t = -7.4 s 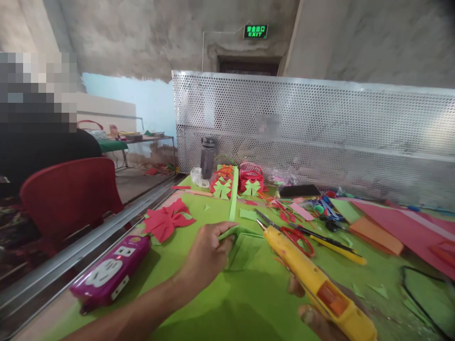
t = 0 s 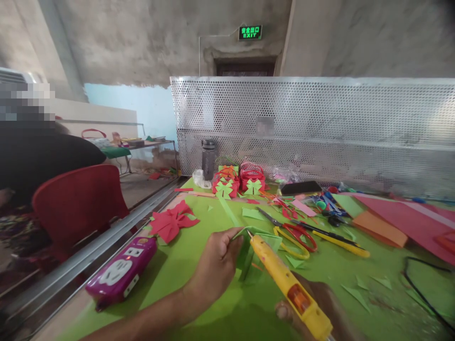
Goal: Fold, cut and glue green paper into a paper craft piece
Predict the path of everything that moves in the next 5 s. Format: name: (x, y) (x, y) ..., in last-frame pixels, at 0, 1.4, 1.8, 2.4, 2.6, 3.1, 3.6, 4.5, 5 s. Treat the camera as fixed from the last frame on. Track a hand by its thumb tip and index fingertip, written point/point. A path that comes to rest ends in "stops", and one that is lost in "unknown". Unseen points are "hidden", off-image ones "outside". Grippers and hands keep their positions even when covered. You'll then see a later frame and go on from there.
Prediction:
folded green paper piece: (246, 253) (246, 252) (248, 252) (246, 228) (246, 228) (255, 238) (276, 280) stops
long green paper strip: (227, 211) (226, 210) (227, 211) (213, 188) (214, 192) (226, 195) (258, 203) (303, 191) (300, 205)
yellow hot glue gun: (289, 285) (293, 283) (294, 266) (295, 250) (294, 261) (300, 262) stops
left hand: (246, 235)/(248, 252) (247, 235)/(251, 249) (245, 236)/(254, 245) (231, 219)/(233, 209) (232, 220)/(236, 211) (240, 229)/(246, 218) (257, 259)/(275, 255) (263, 261)/(284, 263) (258, 263)/(280, 260)

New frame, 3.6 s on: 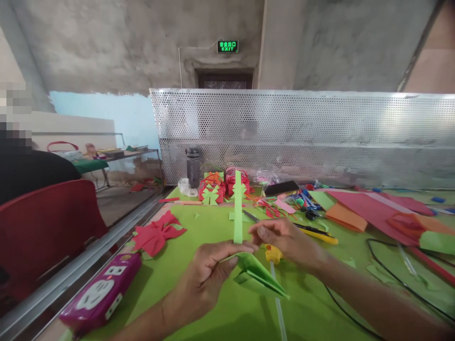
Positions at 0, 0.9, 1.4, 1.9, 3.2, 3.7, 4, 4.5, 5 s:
folded green paper piece: (256, 275) (256, 273) (257, 272) (254, 266) (242, 283) (245, 277) (245, 272) (247, 276) (247, 279)
long green paper strip: (238, 207) (275, 193) (274, 205) (281, 206) (315, 216) (286, 189) (287, 188) (285, 185) (278, 188)
left hand: (238, 259)/(254, 253) (244, 260)/(262, 258) (240, 262)/(258, 256) (239, 258)/(258, 252) (242, 248)/(244, 252) (240, 244)/(242, 256) (236, 245)/(234, 262) (237, 247)/(238, 263) (239, 247)/(240, 260)
right hand: (256, 232)/(250, 239) (252, 221)/(251, 224) (251, 229)/(250, 232) (247, 233)/(244, 235) (247, 250)/(242, 245) (251, 220)/(254, 231) (250, 229)/(253, 232) (247, 234)/(247, 237) (244, 232)/(245, 237)

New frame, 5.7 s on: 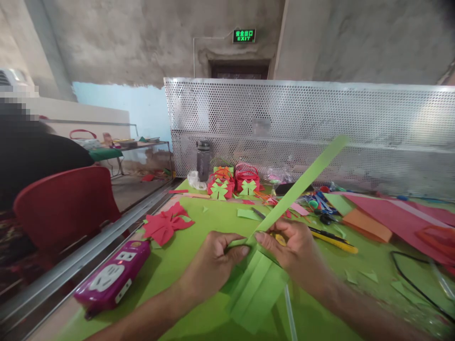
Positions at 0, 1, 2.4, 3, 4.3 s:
long green paper strip: (300, 187) (305, 197) (300, 193) (262, 201) hidden
right hand: (256, 235)/(255, 238) (252, 247)/(240, 241) (254, 249)/(249, 250) (250, 235)/(260, 251) unknown

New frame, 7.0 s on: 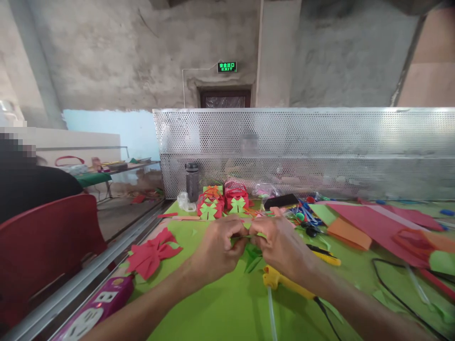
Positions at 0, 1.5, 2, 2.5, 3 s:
folded green paper piece: (251, 254) (253, 251) (253, 251) (249, 247) (245, 202)
left hand: (239, 239)/(243, 248) (242, 234)/(242, 244) (243, 234)/(245, 246) (243, 234)/(249, 238) (199, 192)/(197, 190)
right hand: (263, 240)/(264, 248) (259, 233)/(264, 247) (259, 234)/(263, 247) (263, 238)/(261, 251) (266, 202)/(266, 205)

